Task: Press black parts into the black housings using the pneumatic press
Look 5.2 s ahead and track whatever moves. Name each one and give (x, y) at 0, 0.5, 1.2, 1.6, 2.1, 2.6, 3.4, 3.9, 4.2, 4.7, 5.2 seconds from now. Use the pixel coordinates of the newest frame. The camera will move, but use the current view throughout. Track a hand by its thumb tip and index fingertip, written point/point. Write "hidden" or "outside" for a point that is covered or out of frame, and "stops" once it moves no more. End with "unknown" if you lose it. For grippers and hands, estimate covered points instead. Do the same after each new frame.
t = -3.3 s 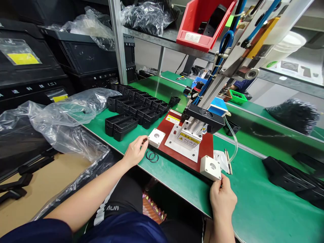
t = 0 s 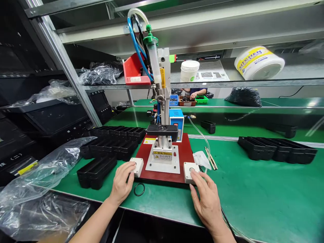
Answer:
left hand: (131, 172)/(136, 167) (132, 169)/(134, 164) (127, 164)/(131, 160) stops
right hand: (192, 185)/(191, 173) (192, 174)/(190, 171) (200, 173)/(198, 168) stops

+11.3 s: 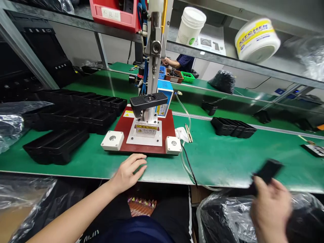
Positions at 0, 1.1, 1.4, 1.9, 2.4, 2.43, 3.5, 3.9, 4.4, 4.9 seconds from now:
black hollow housing: (266, 175) (152, 156) (141, 147) (153, 149) (158, 143) (158, 142) (157, 106) (153, 106) (153, 106) (153, 109)
left hand: (144, 167)/(148, 165) (122, 162)/(151, 146) (138, 165)/(143, 135) (141, 155)/(135, 133) (143, 148)/(132, 123) (143, 145)/(132, 121) (146, 92)/(148, 86) (142, 86)/(142, 85) (143, 89)/(145, 87) (139, 92)/(145, 92)
right hand: (254, 181)/(266, 177) (136, 162)/(148, 122) (144, 170)/(151, 127) (150, 160)/(152, 136) (152, 154)/(153, 131) (154, 151)/(155, 128) (166, 88)/(159, 87) (165, 81)/(157, 88) (165, 83)/(155, 88) (166, 87)/(156, 89)

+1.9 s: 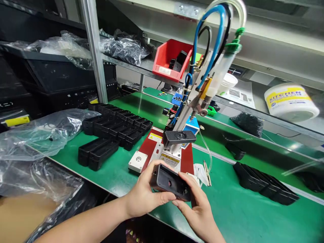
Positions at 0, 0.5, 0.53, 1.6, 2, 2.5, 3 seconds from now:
black hollow housing: (171, 183) (178, 179) (178, 177) (181, 138) (177, 138) stops
left hand: (174, 196)/(168, 169) (177, 190)/(168, 160) (178, 187)/(170, 159) (183, 134)/(185, 128) (180, 129)/(179, 126) (180, 130)/(180, 128) (176, 131)/(180, 131)
right hand: (174, 200)/(180, 175) (178, 195)/(181, 170) (181, 192)/(184, 167) (197, 131)/(190, 127) (198, 127)/(189, 129) (198, 127)/(187, 128) (197, 130)/(187, 128)

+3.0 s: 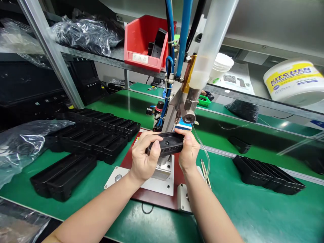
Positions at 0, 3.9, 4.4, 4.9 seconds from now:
black hollow housing: (166, 144) (139, 114) stops

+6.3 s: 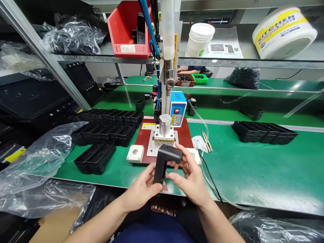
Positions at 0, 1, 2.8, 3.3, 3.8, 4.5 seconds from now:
black ribbed insert: (166, 162) (165, 135) (170, 118) stops
black rubber ring: hidden hidden (50, 164) (80, 146) (115, 126) hidden
left hand: (162, 183)/(165, 169) (157, 142)/(157, 123) (35, 165)/(48, 166) unknown
right hand: (168, 174)/(176, 146) (172, 142)/(177, 126) unknown

